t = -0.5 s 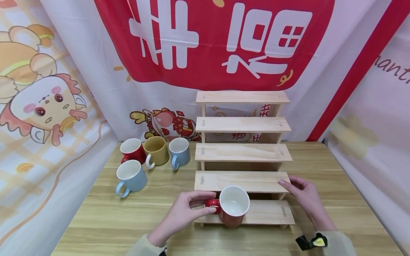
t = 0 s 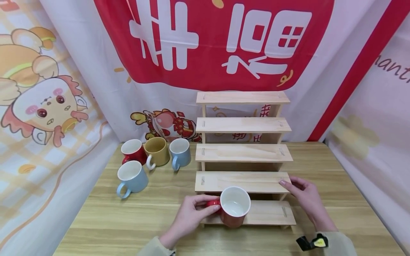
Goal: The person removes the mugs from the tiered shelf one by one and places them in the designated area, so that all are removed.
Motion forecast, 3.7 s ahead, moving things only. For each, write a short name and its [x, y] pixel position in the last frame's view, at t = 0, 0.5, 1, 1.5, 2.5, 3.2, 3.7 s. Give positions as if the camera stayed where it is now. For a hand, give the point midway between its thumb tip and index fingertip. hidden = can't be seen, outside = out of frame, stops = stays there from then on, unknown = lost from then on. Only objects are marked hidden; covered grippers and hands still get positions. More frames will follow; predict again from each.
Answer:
red mug with white interior: [234, 207] [234, 207] [234, 207] [216, 197] [155, 175] [153, 179] [150, 179]
left hand: [217, 202] [215, 204] [215, 204] [195, 197] [140, 182] [139, 185] [138, 186]

